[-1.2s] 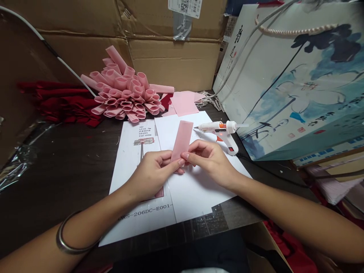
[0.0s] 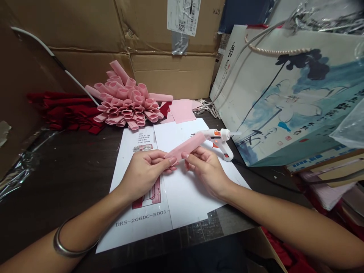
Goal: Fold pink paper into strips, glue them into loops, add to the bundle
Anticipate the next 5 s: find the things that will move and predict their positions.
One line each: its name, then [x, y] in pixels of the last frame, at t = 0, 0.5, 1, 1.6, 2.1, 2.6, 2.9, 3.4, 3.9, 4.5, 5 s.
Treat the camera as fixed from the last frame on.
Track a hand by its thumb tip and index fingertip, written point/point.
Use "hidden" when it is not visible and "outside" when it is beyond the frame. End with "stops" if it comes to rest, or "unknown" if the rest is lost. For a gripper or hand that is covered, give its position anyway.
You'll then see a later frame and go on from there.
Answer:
folded pink paper loop: [185, 149] [178, 146] [177, 152] [123, 49] [128, 58] [131, 69] [135, 69] [136, 71] stops
pink paper square: [183, 111] [183, 111] [183, 111] [183, 111] [183, 111] [183, 111] [183, 111] [183, 111] [183, 108] [200, 144] [188, 158]
left hand: [178, 159]/[177, 160] [165, 150]/[167, 158] [172, 151]/[173, 155] [129, 56]/[117, 58] [131, 70]/[123, 69] [137, 81]/[129, 76] [141, 74]/[133, 68] [168, 82]/[164, 73] [182, 117]/[181, 120] [189, 168]/[195, 164] [176, 157]/[174, 152]
right hand: [184, 154]/[183, 155] [185, 155]/[181, 149] [180, 162]/[178, 150] [178, 166]/[176, 156] [178, 167]/[175, 159] [177, 169]/[174, 163] [177, 170]/[173, 163] [177, 171]/[173, 164] [177, 172]/[173, 167] [206, 145]/[179, 157] [190, 149]/[182, 169]

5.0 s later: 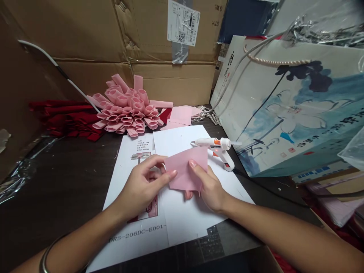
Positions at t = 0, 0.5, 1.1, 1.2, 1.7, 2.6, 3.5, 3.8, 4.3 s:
pink paper square: [187, 169] [176, 169] [174, 171] [176, 168] [174, 174] [172, 179] [177, 177] stops
left hand: [174, 168]/[172, 163] [170, 166]/[169, 167] [158, 160]/[165, 162] [160, 161]/[165, 161] [169, 168]/[163, 178] [170, 172]/[163, 180] [173, 179]/[179, 171] [175, 186]/[181, 168] [176, 187]/[182, 169]
right hand: [189, 160]/[180, 181] [183, 166]/[185, 179] [190, 167]/[179, 167] [187, 168]/[178, 164] [178, 173]/[178, 159] [176, 184]/[173, 175] [185, 186]/[176, 168] [187, 184]/[176, 168] [189, 182]/[178, 172]

